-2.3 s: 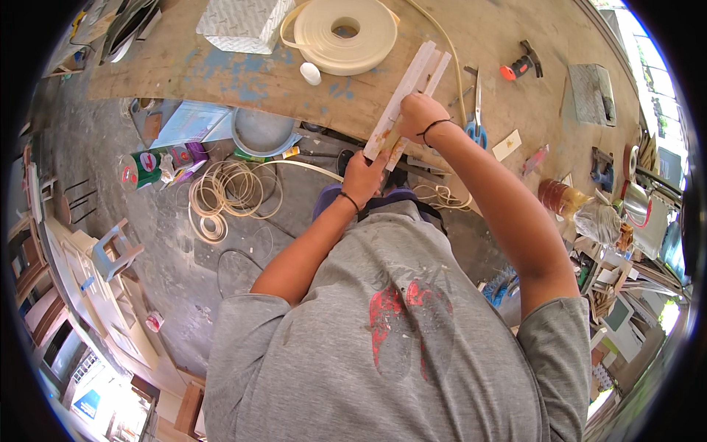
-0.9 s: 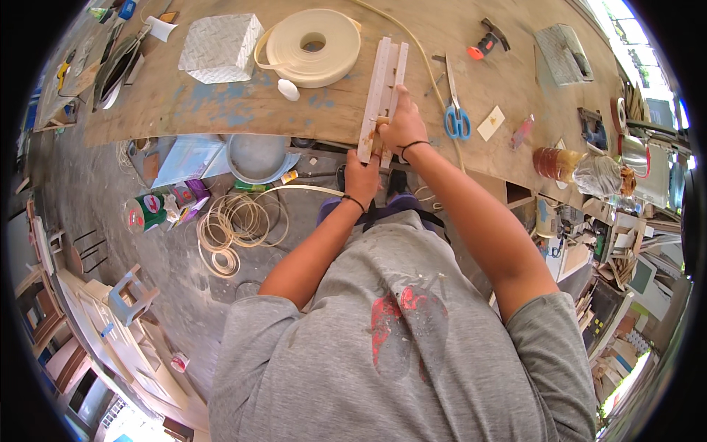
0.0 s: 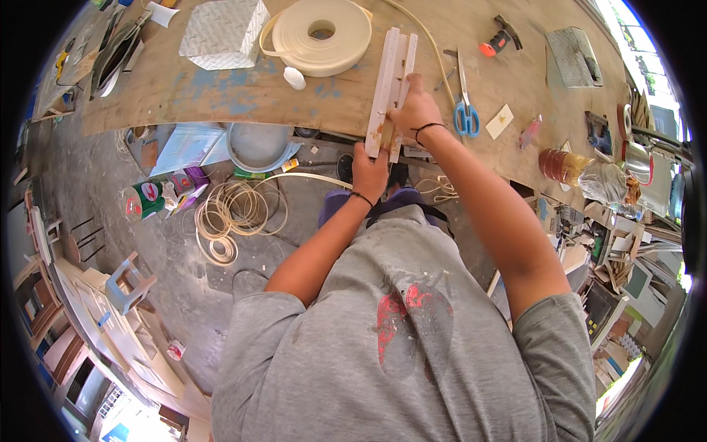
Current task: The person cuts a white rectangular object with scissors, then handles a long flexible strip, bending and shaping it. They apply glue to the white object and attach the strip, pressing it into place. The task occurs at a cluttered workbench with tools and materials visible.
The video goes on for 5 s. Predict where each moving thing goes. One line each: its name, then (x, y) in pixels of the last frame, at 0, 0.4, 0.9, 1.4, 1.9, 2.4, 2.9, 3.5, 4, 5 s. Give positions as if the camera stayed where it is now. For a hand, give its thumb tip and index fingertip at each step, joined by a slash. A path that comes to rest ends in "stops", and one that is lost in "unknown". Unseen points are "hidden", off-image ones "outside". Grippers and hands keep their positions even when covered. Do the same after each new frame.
long cream edge-banding strip: (335, 181) (335, 185) (337, 181) (384, 146) (381, 151) (381, 151) (380, 152) (379, 152) (377, 141) (369, 172)
left hand: (386, 145)/(376, 150) (385, 147)/(375, 151) (383, 145)/(374, 148) (389, 158)/(376, 146) (400, 164)/(371, 146) (384, 165)/(369, 145) (379, 162)/(382, 177) (378, 159)/(380, 169) (379, 147)/(372, 145) (371, 136)/(368, 141)
right hand: (391, 112)/(411, 81) (391, 110)/(412, 68) (393, 102)/(409, 65) (396, 103)/(413, 64) (393, 103)/(412, 66) (395, 117)/(414, 67) (389, 120)/(413, 70) (386, 119)/(411, 74) (387, 112)/(407, 70) (479, 123)/(493, 114)

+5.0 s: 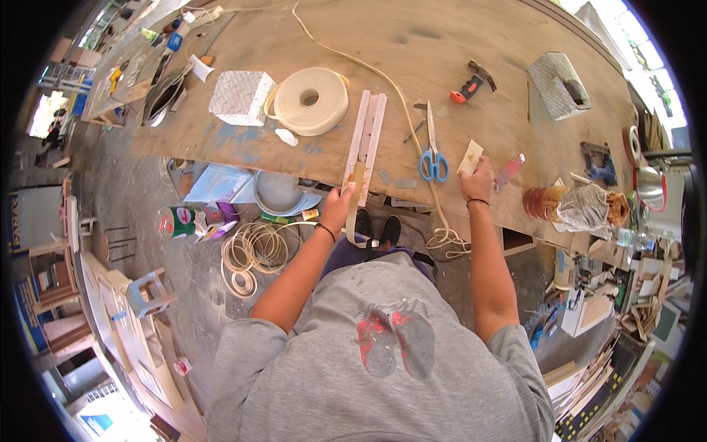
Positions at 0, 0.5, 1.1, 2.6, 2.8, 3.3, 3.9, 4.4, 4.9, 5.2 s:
long cream edge-banding strip: (352, 215) (364, 220) (367, 216) (366, 214) (365, 213) (377, 211) stops
small flat rectangular scraper: (471, 158) (470, 151) (366, 164) (371, 163) (373, 161) (378, 168) (384, 178) (384, 177) (384, 179) (377, 175)
left hand: (353, 184)/(355, 190) (364, 183)/(366, 190) (365, 181)/(356, 188) (362, 160)/(362, 171) (361, 158)/(362, 170) (368, 168)/(364, 183) (372, 177)/(364, 181) (372, 177)/(366, 183) (372, 176)/(364, 180) (367, 181)/(357, 176)
right hand: (462, 169)/(477, 159) (466, 159)/(478, 149) (387, 166)/(379, 157) (384, 173)/(374, 165) (383, 173)/(373, 162) (385, 172)/(386, 176) (387, 179)/(388, 188) (388, 176)/(387, 187) stops

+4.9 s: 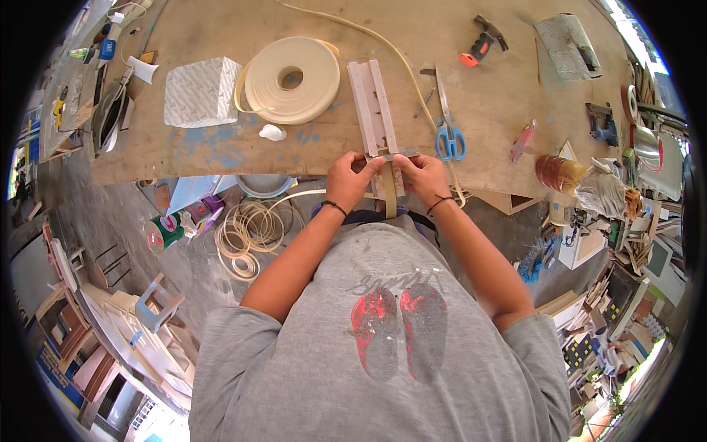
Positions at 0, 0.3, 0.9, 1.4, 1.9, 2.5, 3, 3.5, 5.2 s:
white wooden channel jig: (376, 124) (372, 123) (364, 125) (378, 125) (385, 121) (393, 129) (409, 143) (414, 144) (414, 145)
long cream edge-banding strip: (390, 199) (387, 197) (378, 196) (385, 210) (401, 204) (409, 210) (420, 222) (431, 222) (433, 219)
small flat rectangular scraper: (390, 159) (381, 155) (368, 151) (378, 134) (390, 135) (397, 139) (416, 153) (423, 151) (425, 149)
cloth-wrapped glue bottle: (588, 185) (588, 185) (588, 185) (594, 174) (592, 170) (530, 213) (486, 205) (487, 198) (487, 189)
left hand: (380, 162)/(368, 163) (376, 169)/(359, 160) (374, 186)/(348, 172) (377, 162)/(380, 161) (382, 153)/(388, 158) (386, 154)/(397, 160) (403, 170)/(410, 177) (413, 168)/(418, 175) (414, 168)/(421, 172)
right hand: (397, 157)/(396, 168) (399, 158)/(395, 162) (588, 201)/(603, 216) (586, 164)/(613, 174) (581, 162)/(614, 157) (526, 233)/(544, 160) (518, 229)/(498, 162) (526, 218)/(499, 152) (528, 207)/(497, 145)

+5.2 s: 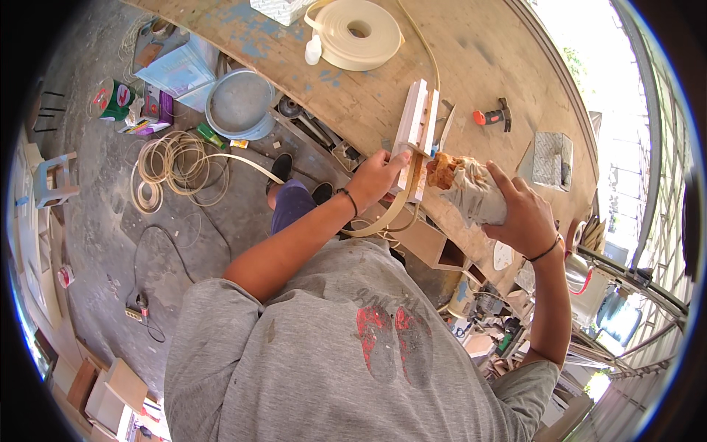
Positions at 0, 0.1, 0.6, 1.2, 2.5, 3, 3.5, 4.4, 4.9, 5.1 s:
cloth-wrapped glue bottle: (472, 190) (471, 189) (470, 190) (478, 199) (493, 208) (491, 218) (507, 225) (515, 225) (528, 224) (531, 224)
left hand: (406, 154)/(401, 168) (405, 153)/(398, 169) (403, 150)/(399, 165) (402, 150)/(399, 164) (391, 140)/(401, 157) (393, 141)/(402, 157) (392, 142)/(399, 156) (395, 141)/(403, 158) (401, 149)/(399, 164) (404, 149)/(395, 163)
right hand: (492, 229)/(491, 163) (489, 228)/(490, 163) (474, 227)/(486, 168) (474, 231)/(489, 174) (458, 225)/(501, 183) (453, 237)/(500, 192) (461, 240)/(514, 194) (469, 239)/(517, 199) (474, 239)/(520, 197) (480, 234)/(519, 203)

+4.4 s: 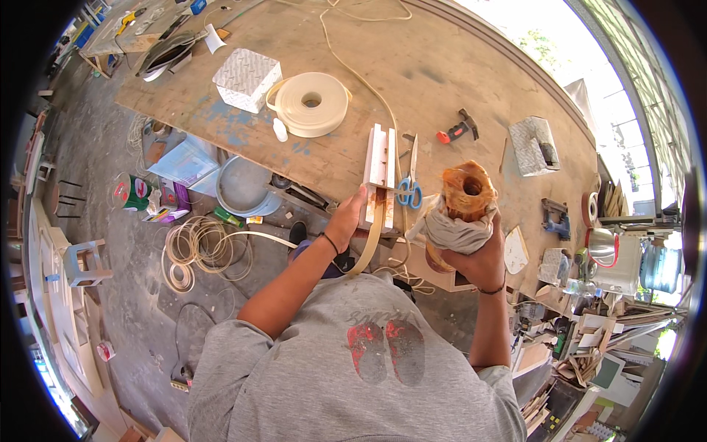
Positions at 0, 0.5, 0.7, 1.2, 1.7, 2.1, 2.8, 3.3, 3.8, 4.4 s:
white wooden channel jig: (380, 177) (381, 176) (381, 175) (368, 170) (376, 142) (357, 122) (334, 116) (298, 117) (287, 115) (268, 123)
long cream edge-banding strip: (372, 241) (374, 240) (372, 241) (349, 238) (349, 226) (326, 226) (304, 223) (291, 226) (281, 228) (271, 235)
small flat rectangular scraper: (383, 188) (384, 190) (385, 193) (376, 193) (377, 179) (362, 171) (338, 174) (308, 184) (299, 183) (280, 196)
cloth-wrapped glue bottle: (458, 219) (468, 213) (478, 213) (522, 216) (510, 213) (481, 206) (464, 207) stops
left hand: (363, 186)/(379, 198) (371, 191)/(378, 204) (373, 190)/(376, 204) (367, 180)/(365, 195) (369, 171)/(361, 176) (343, 160)/(344, 164) (321, 169)/(321, 162) (285, 185)/(294, 170) (278, 186)/(282, 169) (247, 197)/(274, 175)
right hand: (443, 249)/(479, 197) (445, 247)/(482, 194) (453, 241)/(485, 200) (503, 218)/(536, 207) (481, 218)/(521, 206) (454, 217)/(488, 204) (338, 257)/(354, 238) (290, 242)/(281, 250) (281, 244)/(273, 252) (273, 257)/(266, 260)

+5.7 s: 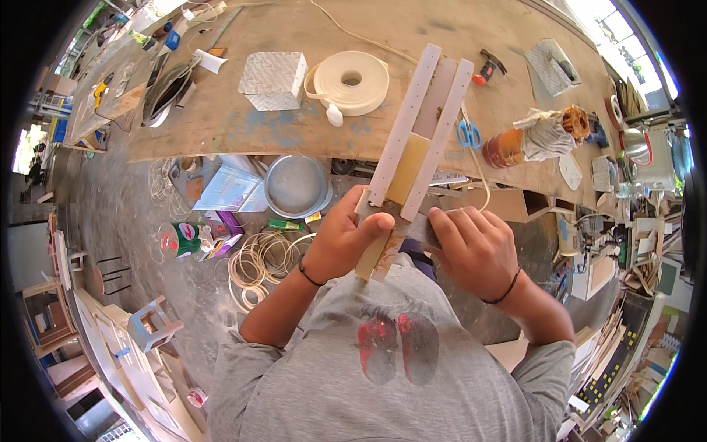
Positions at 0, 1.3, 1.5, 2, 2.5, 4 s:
white wooden channel jig: (414, 152) (407, 145) (392, 144) (383, 160) (361, 194) (347, 197)
long cream edge-banding strip: (373, 252) (360, 250) (351, 249) (378, 181) (375, 178) (244, 139)
small flat rectangular scraper: (407, 223) (400, 214) (393, 208) (382, 217) (362, 239) (346, 232)
left hand: (388, 216)/(388, 198) (392, 217)/(373, 188) (387, 211)/(363, 186) (378, 219)/(350, 196) (354, 239)/(334, 224) (322, 222)/(335, 214)
right hand: (434, 238)/(439, 215) (428, 235)/(425, 212) (439, 185)/(432, 162) (400, 171)/(397, 166) (414, 125)/(411, 126) (333, 142)/(308, 128)

